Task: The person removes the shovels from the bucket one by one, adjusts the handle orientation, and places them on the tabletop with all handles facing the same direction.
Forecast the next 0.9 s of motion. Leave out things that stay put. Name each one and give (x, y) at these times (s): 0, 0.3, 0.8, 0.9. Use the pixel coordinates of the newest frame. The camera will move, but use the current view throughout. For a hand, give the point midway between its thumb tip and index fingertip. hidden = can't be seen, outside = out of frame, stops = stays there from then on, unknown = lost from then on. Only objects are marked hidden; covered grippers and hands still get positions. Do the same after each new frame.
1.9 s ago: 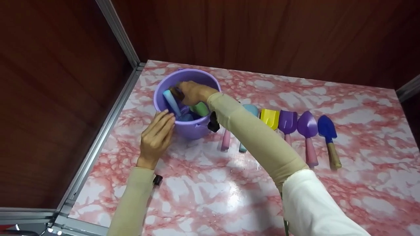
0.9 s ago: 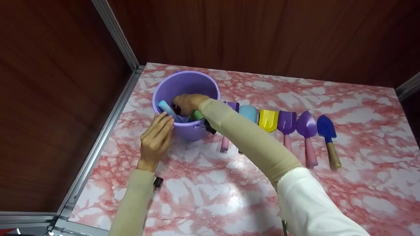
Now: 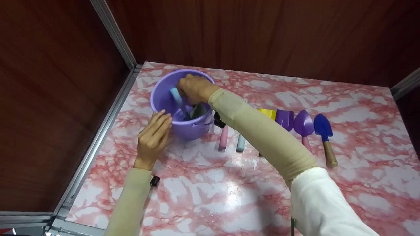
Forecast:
green shovel with wooden handle: (198, 109) (202, 110) (202, 103) (203, 99)
right hand: (191, 96) (195, 93) (201, 83) (203, 80)

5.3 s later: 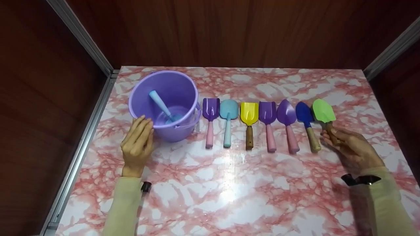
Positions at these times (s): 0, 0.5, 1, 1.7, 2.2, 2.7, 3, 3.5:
right hand: (332, 126) (332, 126) (332, 125) (331, 132) (335, 135) (320, 114) (295, 99) (244, 74)

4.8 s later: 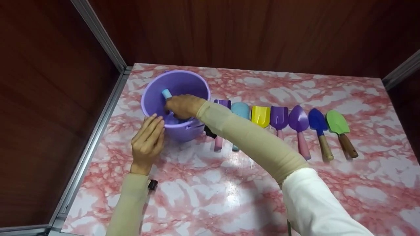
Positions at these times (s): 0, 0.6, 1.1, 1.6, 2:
light blue pointed trowel: (171, 102) (187, 94) (194, 98) (192, 99) (196, 90)
right hand: (174, 113) (185, 105) (189, 103) (191, 92) (202, 81)

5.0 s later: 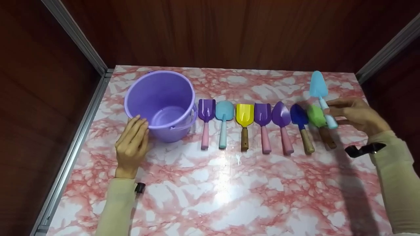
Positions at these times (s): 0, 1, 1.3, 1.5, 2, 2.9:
light blue pointed trowel: (322, 100) (335, 116) (336, 120) (336, 123) (340, 126) (340, 128)
right hand: (325, 106) (338, 119) (339, 123) (340, 125) (346, 130) (346, 134)

